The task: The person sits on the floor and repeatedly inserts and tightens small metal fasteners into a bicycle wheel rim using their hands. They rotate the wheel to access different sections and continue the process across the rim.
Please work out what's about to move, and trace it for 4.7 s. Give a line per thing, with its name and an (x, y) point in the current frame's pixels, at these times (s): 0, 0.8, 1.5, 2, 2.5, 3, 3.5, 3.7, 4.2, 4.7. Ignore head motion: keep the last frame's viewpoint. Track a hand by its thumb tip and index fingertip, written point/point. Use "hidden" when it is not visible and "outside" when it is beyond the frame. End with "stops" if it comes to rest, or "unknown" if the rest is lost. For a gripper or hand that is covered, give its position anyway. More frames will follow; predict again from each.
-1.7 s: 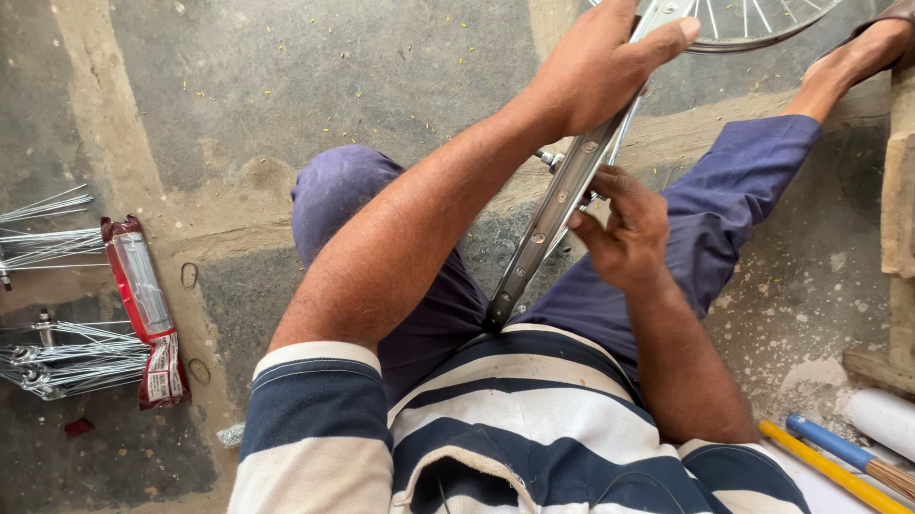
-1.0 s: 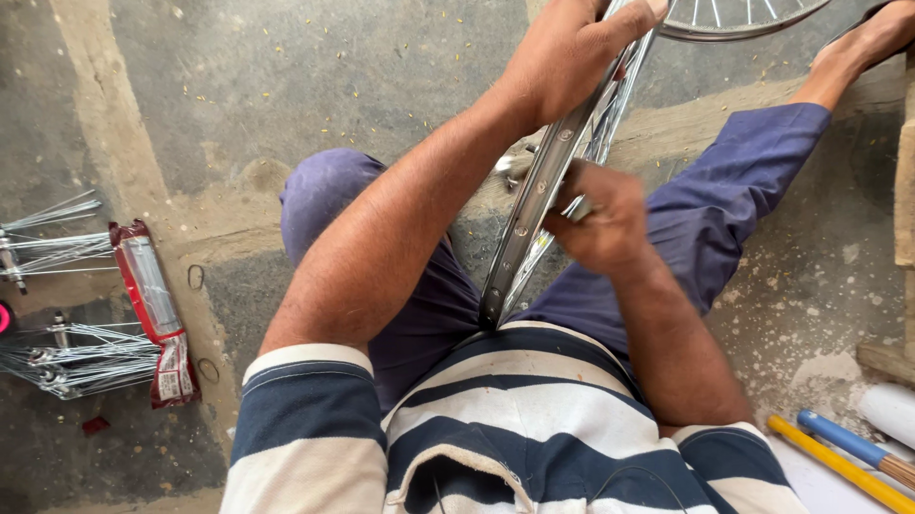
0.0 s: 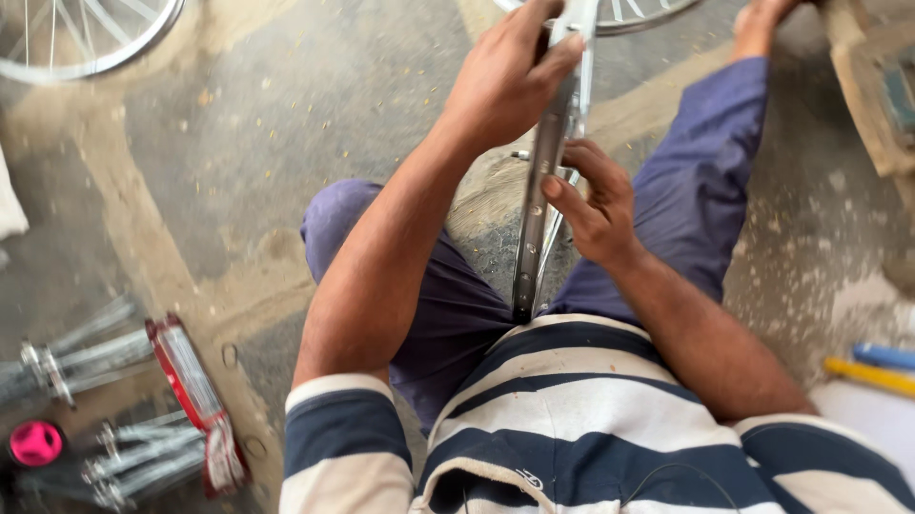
silver spoked bicycle wheel: (555, 154) (497, 125) (474, 89) (480, 88) (502, 118) (487, 97) (490, 104) (490, 103) (496, 102) (504, 129)
small round metal spoke key: hidden (542, 36) (542, 36) (539, 29) (534, 15) outside outside outside (508, 4) (515, 49)
left hand: (572, 41)/(554, 9) (430, 121)/(433, 105) (400, 114)/(405, 107) (418, 115)/(420, 110) (442, 125)/(444, 100) (411, 127)/(411, 104) (416, 129)/(415, 106) (419, 128)/(417, 105) (427, 128)/(426, 105) (462, 138)/(447, 101)
right hand: (545, 182)/(540, 166) outside/(584, 11) (543, 123)/(536, 100) unknown

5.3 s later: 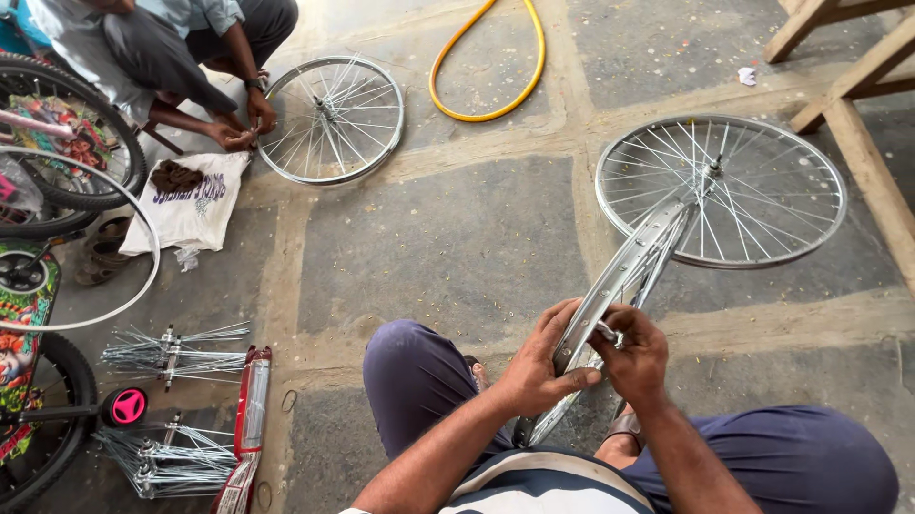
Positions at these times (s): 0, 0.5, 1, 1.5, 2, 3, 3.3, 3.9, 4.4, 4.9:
left hand: (596, 380)/(579, 300) (593, 374)/(576, 294) (591, 372)/(560, 292) (583, 380)/(561, 296) (580, 383)/(566, 296) (569, 386)/(557, 297) (569, 389)/(555, 301) (581, 391)/(565, 302) (589, 387)/(566, 301) (573, 388)/(557, 300)
right hand: (587, 333)/(598, 318) (601, 317)/(588, 304) (589, 333)/(582, 300) (591, 332)/(578, 301) (604, 347)/(604, 331) (567, 334)/(572, 313) (585, 342)/(593, 319) (611, 354)/(595, 322) (585, 336)/(582, 316) (598, 356)/(585, 319)

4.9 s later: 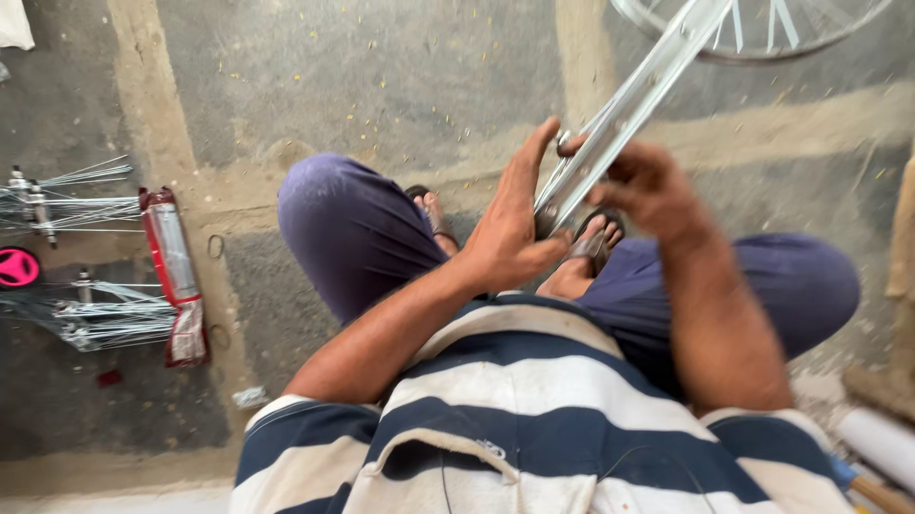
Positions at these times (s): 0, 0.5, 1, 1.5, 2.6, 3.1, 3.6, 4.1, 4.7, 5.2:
silver spoked bicycle wheel: (615, 131) (628, 132) (628, 137) (620, 137) (623, 129) (596, 136) (624, 143) (622, 137) (615, 137) (609, 160)
small round metal spoke key: hidden (607, 198) (615, 184) hidden (605, 191) (584, 164) hidden hidden hidden hidden
left hand: (559, 237)/(546, 124) (559, 246)/(550, 134) (561, 242)/(548, 131) (591, 255)/(547, 129) (590, 244)/(546, 130) (606, 198)/(587, 71) (579, 252)/(566, 135) (576, 252)/(549, 134) (583, 245)/(555, 126) (600, 244)/(549, 119)
right hand: (592, 196)/(578, 146) (564, 177)/(592, 176) (594, 206)/(580, 166) (568, 186)/(563, 151) (554, 165)/(605, 176) (593, 176)/(593, 151) (637, 156)/(624, 148) (620, 154)/(595, 134) (566, 170)/(600, 159) (544, 164)/(549, 142)

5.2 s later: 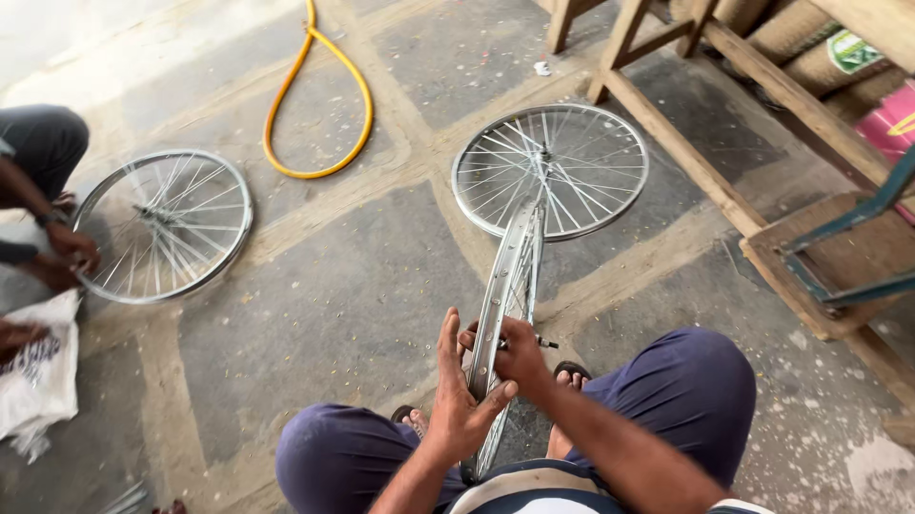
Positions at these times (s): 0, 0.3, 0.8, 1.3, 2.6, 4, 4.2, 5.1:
left hand: (516, 385)/(449, 314) (510, 385)/(457, 313) (522, 390)/(468, 315) (525, 390)/(466, 317) stops
right hand: (472, 344)/(471, 328) (490, 342)/(491, 322) (519, 343)/(502, 317) (498, 341)/(492, 321) (503, 344)/(509, 323) (507, 339)/(487, 324) (497, 347)/(499, 323) (489, 345)/(504, 332)

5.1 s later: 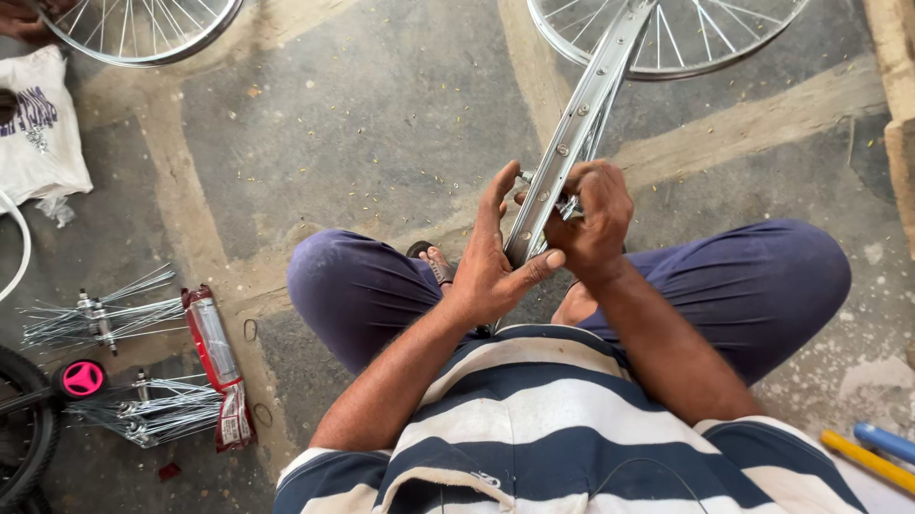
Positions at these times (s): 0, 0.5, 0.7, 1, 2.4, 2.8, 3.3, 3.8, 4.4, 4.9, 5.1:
silver spoked bicycle wheel: (566, 164) (545, 178) (552, 167) (558, 160) (549, 182) (555, 171) (560, 169) (558, 184) (546, 186) (556, 176) (550, 181)
small round metal spoke key: (569, 207) (577, 171) hidden hidden hidden (562, 204) hidden hidden hidden hidden (554, 210)
left hand: (558, 263)/(507, 168) (531, 227)/(519, 123) (521, 271)/(507, 178) (524, 270)/(501, 173) (555, 249)/(516, 152) (560, 255)/(525, 158) (561, 254)/(523, 159) (565, 260)/(526, 167) (555, 260)/(516, 169) stops
right hand: (535, 202)/(558, 190) (581, 182)/(581, 163) (550, 202)/(547, 178) (545, 202)/(537, 175) (521, 185)/(518, 162) (530, 190)/(555, 185) (547, 215)/(534, 169) (528, 204)/(534, 179) (524, 203)/(551, 206) (557, 210)/(534, 176) (536, 213)/(544, 186)

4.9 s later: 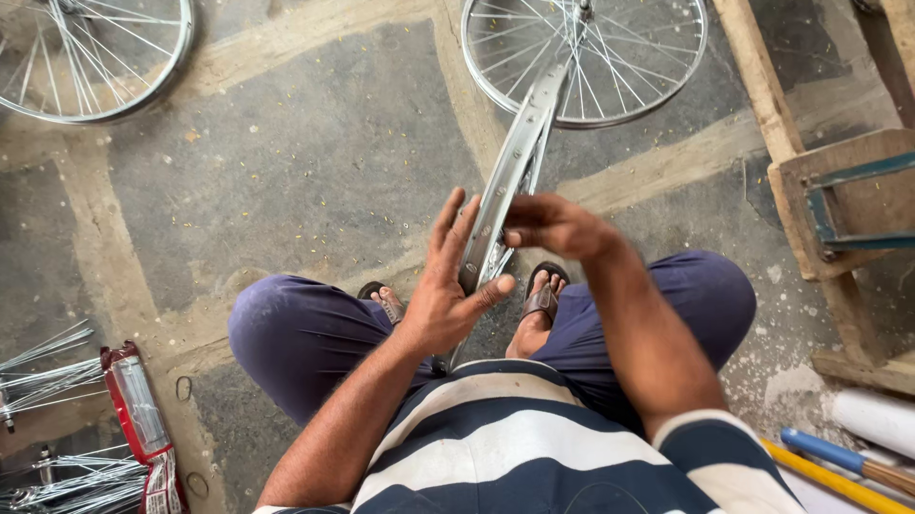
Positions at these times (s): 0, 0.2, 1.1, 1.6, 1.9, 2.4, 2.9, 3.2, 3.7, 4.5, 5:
left hand: (510, 283)/(472, 200) (509, 282)/(470, 198) (515, 285)/(480, 200) (514, 286)/(460, 198) (515, 284)/(451, 197) (511, 281)/(450, 195) (509, 278)/(450, 193) (511, 280)/(452, 195) (522, 238)/(474, 145) (499, 287)/(462, 199) (520, 296)/(483, 210)
right hand: (510, 238)/(487, 208) (491, 242)/(496, 217) (499, 236)/(499, 208) (510, 224)/(496, 205) (494, 235)/(496, 208) (509, 233)/(505, 216) (503, 230)/(483, 199) (493, 240)/(487, 203) (505, 223)/(507, 204) (522, 209)/(501, 201) (514, 242)/(522, 223)

